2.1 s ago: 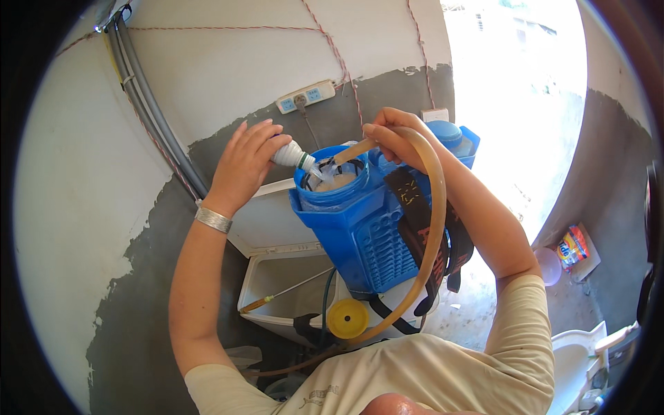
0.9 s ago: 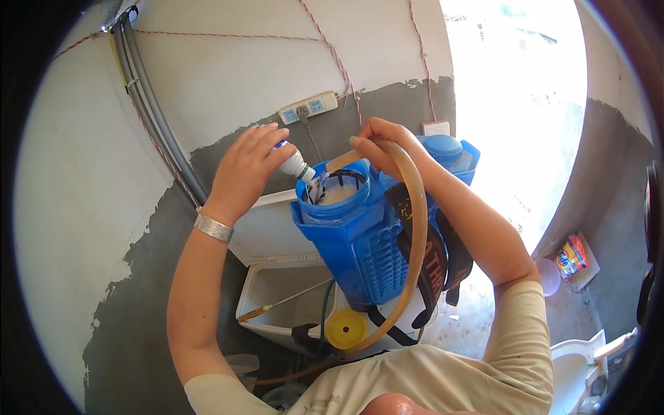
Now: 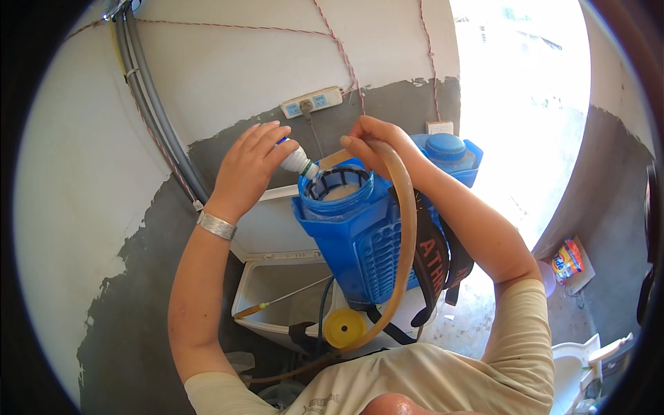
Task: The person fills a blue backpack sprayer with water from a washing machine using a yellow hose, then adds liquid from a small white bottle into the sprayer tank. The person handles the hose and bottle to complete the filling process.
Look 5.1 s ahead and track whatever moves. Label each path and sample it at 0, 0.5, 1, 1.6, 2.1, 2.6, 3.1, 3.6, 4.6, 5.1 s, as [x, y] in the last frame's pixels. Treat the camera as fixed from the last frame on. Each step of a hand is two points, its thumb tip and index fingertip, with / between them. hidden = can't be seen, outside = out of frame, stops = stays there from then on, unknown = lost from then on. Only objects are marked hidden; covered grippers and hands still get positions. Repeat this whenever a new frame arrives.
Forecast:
small white bottle: [294, 158] [302, 162] [304, 157] [312, 163] [304, 162] stops
yellow rubber hose: [407, 251] [436, 243] [427, 224] [433, 184] [450, 219] [443, 242] [440, 240] [439, 249] stops
left hand: [275, 158]/[292, 144] [284, 161]/[303, 144] [285, 159]/[304, 139] [294, 164]/[311, 147] [292, 175]/[303, 145] [296, 182]/[307, 150] [296, 183]/[306, 151] [282, 162]/[300, 141] [290, 166]/[300, 144] [296, 179]/[304, 147]
right hand: [346, 144]/[357, 145] [367, 126]/[379, 135] [359, 119]/[375, 132] [353, 125]/[375, 132] [373, 113]/[387, 127] [379, 117]/[391, 132] [374, 118]/[387, 131] [378, 133]/[389, 142] [382, 133]/[391, 143] [376, 126]/[388, 138]

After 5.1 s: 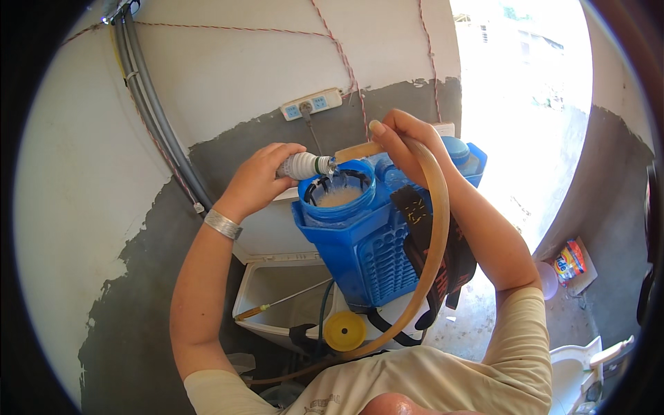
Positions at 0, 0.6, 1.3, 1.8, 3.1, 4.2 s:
small white bottle: [299, 166] [262, 189] [258, 184] [272, 168] [292, 164] [291, 168]
left hand: [294, 184]/[302, 151] [265, 197]/[262, 180] [264, 195]/[260, 179] [276, 186]/[266, 159] [285, 176]/[293, 150] [293, 187]/[294, 157]
right hand: [373, 130]/[385, 142] [376, 138]/[386, 151] [378, 134]/[386, 151] [377, 137]/[385, 153] [370, 104]/[375, 128] [368, 97]/[371, 122]

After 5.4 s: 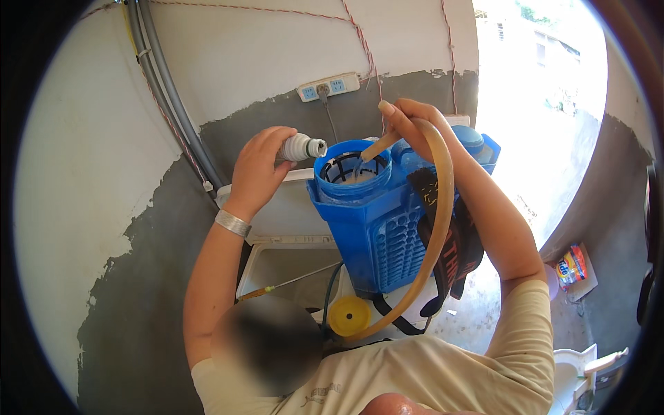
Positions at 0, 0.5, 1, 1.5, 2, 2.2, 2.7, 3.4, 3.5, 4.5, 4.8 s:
small white bottle: [296, 147] [313, 141] [278, 170] [268, 273] [305, 146] [315, 143] [316, 142] [308, 142] [304, 145] [339, 279] [338, 280]
yellow rubber hose: [439, 232] [433, 238] [451, 231] [454, 235] [454, 223] [451, 229] [443, 228] [446, 230] [447, 231] [462, 248] [475, 250]
left hand: [291, 164]/[293, 134] [292, 143]/[314, 129] [287, 184]/[275, 160] [279, 282]/[263, 269] [301, 160]/[305, 132] [311, 156]/[316, 129] [314, 156]/[319, 129] [309, 159]/[310, 133] [306, 163]/[304, 138] [346, 289]/[339, 274] [320, 297]/[304, 278]
right hand: [381, 109]/[392, 130] [377, 113]/[388, 130] [390, 109]/[390, 127] [394, 111]/[401, 124] [395, 85]/[397, 106] [398, 80]/[397, 99] [387, 84]/[391, 102] [389, 89]/[392, 108] [390, 91]/[394, 110] [412, 115]/[418, 123] [426, 110]/[425, 116]

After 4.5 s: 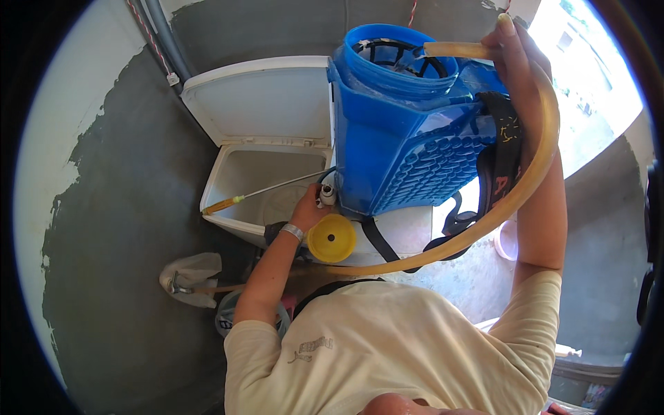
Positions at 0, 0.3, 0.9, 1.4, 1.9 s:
yellow rubber hose: [510, 203] [517, 208] [514, 201] [458, 213] [209, 226]
left hand: [330, 206]/[323, 186] [300, 214]/[283, 189] [193, 286]/[189, 292] [387, 289]/[402, 258] [212, 247]/[237, 248]
right hand: [502, 28]/[490, 39] [512, 31]/[497, 36] [509, 17]/[501, 34] [453, 21]/[466, 11] [473, 187]/[426, 147]

